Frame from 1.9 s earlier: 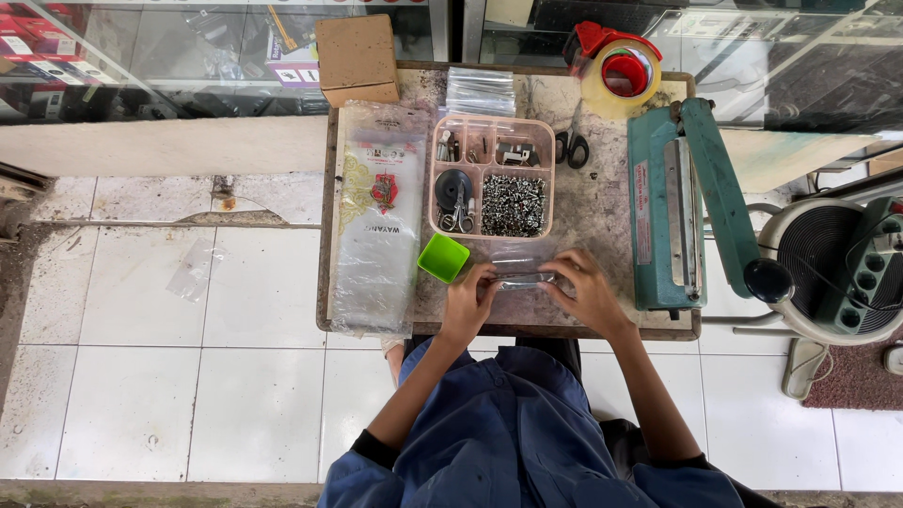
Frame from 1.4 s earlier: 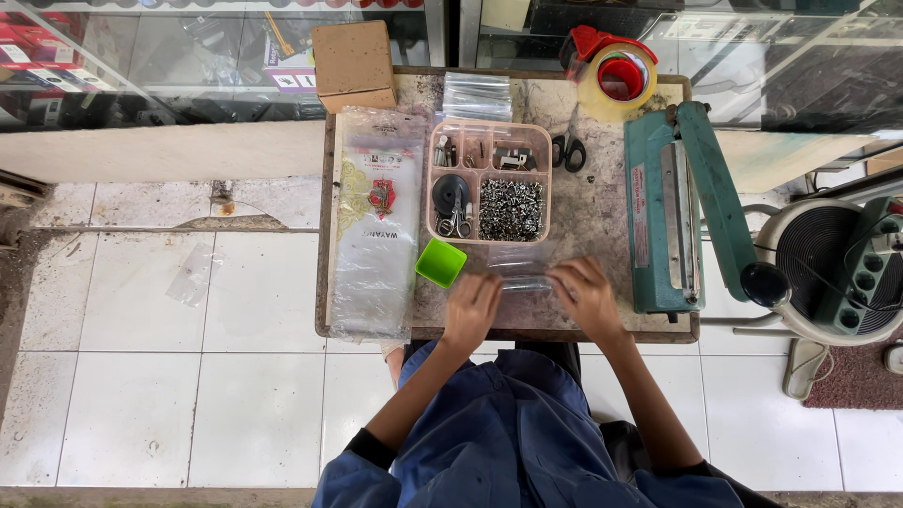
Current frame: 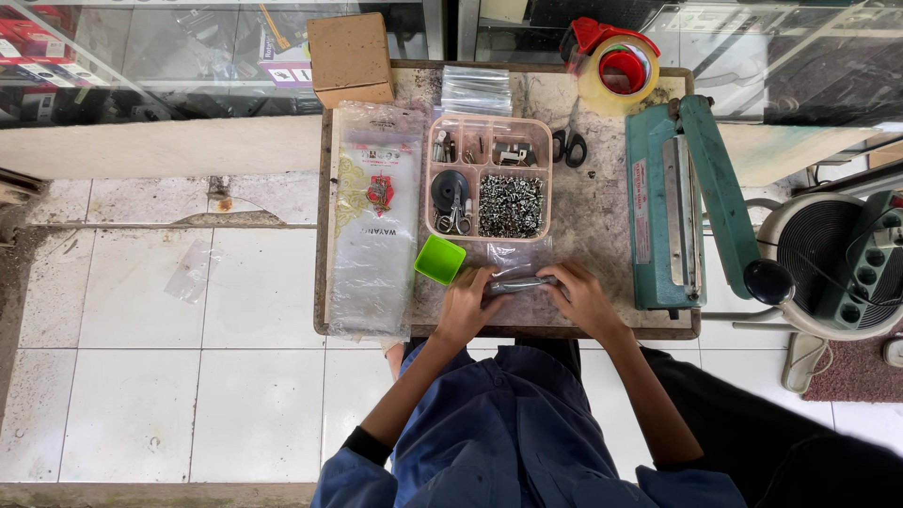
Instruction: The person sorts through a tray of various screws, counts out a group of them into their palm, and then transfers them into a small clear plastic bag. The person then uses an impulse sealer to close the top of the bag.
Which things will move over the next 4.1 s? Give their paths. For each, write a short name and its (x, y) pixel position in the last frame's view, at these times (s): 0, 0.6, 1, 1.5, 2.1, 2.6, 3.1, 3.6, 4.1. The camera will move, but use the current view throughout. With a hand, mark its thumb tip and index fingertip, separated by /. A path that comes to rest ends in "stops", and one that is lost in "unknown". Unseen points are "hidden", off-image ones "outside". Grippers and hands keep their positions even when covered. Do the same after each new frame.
left hand: (510, 295)/(498, 272) (501, 283)/(493, 278) (515, 290)/(523, 287) (511, 297)/(519, 274) (510, 290)/(516, 271) (510, 282)/(504, 276) (503, 279)/(500, 275) (501, 273)/(495, 274) (513, 281)/(516, 274)
right hand: (543, 283)/(537, 275) (556, 284)/(556, 277) (536, 292)/(530, 285) (553, 287)/(543, 280) (552, 277)/(545, 278) (550, 283)/(550, 272) (554, 270)/(553, 272) (558, 266)/(561, 263) (546, 279)/(541, 270)

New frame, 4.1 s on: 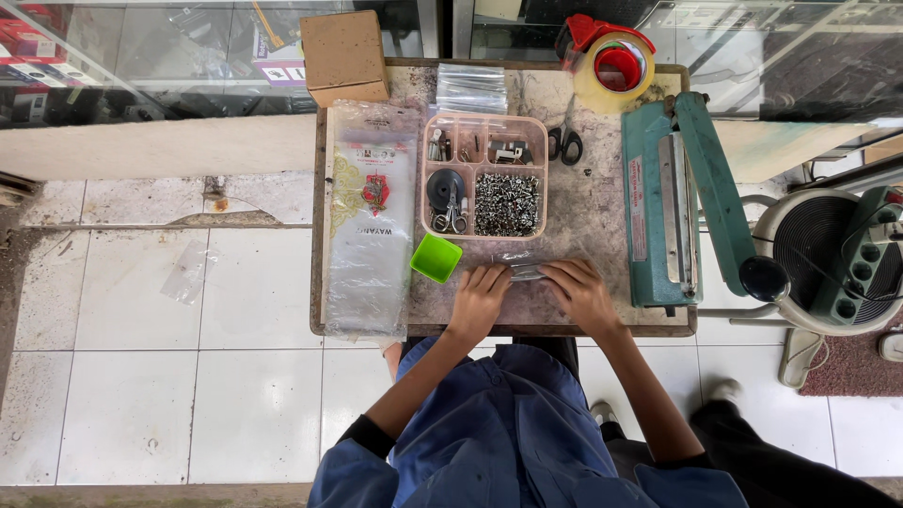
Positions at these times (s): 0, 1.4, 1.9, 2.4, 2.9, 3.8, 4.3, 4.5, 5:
small rolled clear plastic bag: (525, 270) (527, 270) (531, 269) (532, 277) (551, 196) (470, 70) hidden hidden hidden
left hand: (509, 279)/(512, 273) (508, 263)/(493, 267) (518, 277)/(500, 268) (521, 283)/(515, 276) (495, 275)/(491, 273) (491, 266)/(491, 275) (498, 276)/(495, 284) (492, 290)/(489, 291) (472, 278)/(422, 248)
right hand: (543, 278)/(538, 268) (546, 262)/(546, 252) (540, 278)/(551, 264) (544, 282)/(547, 269) (575, 195)/(584, 187) (483, 66)/(482, 62) (476, 207)/(484, 192) (476, 228)/(479, 190) (475, 237)/(478, 206)

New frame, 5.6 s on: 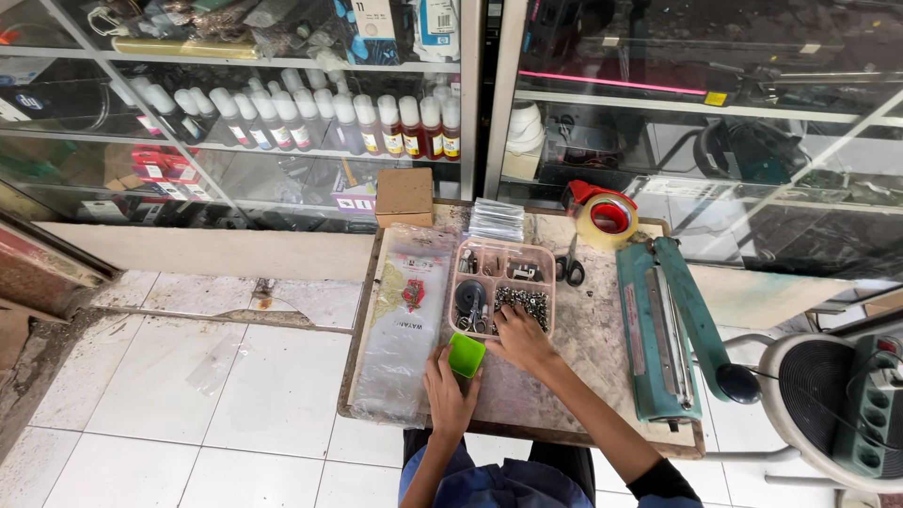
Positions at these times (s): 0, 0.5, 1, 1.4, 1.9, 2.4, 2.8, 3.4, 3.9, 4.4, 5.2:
handful of small screws: hidden hidden hidden (525, 306) (524, 332) (499, 369) (480, 398) (426, 375) (478, 455) (517, 460) (476, 446)
left hand: (479, 369)/(452, 346) (478, 370)/(452, 346) (475, 370)/(450, 347) (485, 373)/(456, 349) (470, 331)/(485, 325) (489, 384)/(493, 405) (469, 368)/(482, 359) (412, 356)/(416, 339) (475, 422)/(481, 422) (523, 430)/(548, 429) (476, 417)/(498, 406)
right hand: (485, 341)/(498, 319) (479, 331)/(497, 328) (497, 305)/(508, 333) (514, 281)/(522, 298) (528, 299)/(528, 316) (545, 372)/(524, 392) (529, 396)/(501, 394) (553, 366)/(531, 367) (534, 360)/(518, 362) (528, 346)/(517, 343) (537, 402)/(540, 404)

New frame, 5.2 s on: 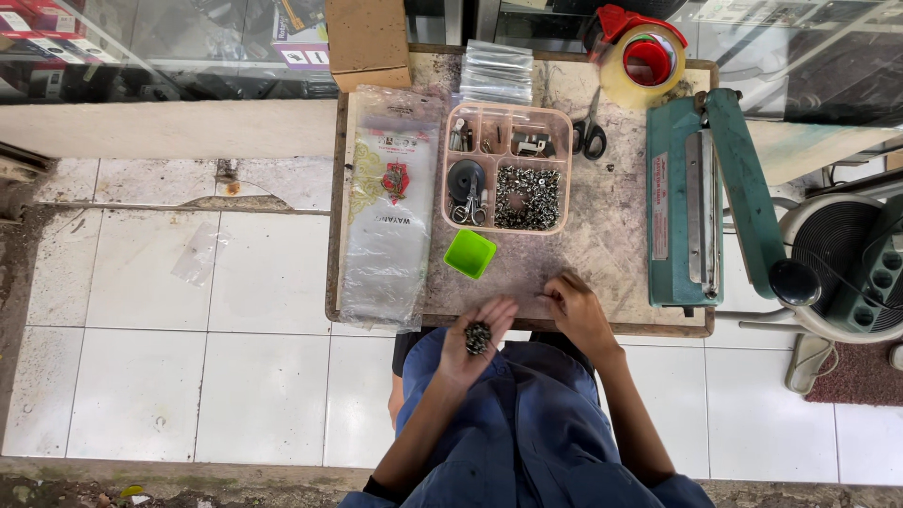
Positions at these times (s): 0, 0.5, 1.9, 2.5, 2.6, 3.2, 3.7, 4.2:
small green plastic cup: (470, 254) (470, 254) (449, 267) (492, 280) stops
handful of small screws: (477, 337) (447, 315) (411, 308) (476, 301) (484, 300) (487, 299) (483, 300) (467, 296)
left hand: (476, 309)/(499, 296) (439, 283)/(465, 259) (398, 282)/(418, 252) (466, 267)/(496, 241) (474, 267)/(506, 240) (479, 264)/(511, 239) (477, 266)/(501, 240) (456, 264)/(479, 236)
right hand: (544, 294)/(548, 297) (470, 302)/(463, 299) (468, 273)/(460, 262) (500, 295)/(493, 287) (504, 293)/(496, 289) (512, 297)/(506, 293) (505, 293)/(496, 294) (532, 271)/(524, 266)

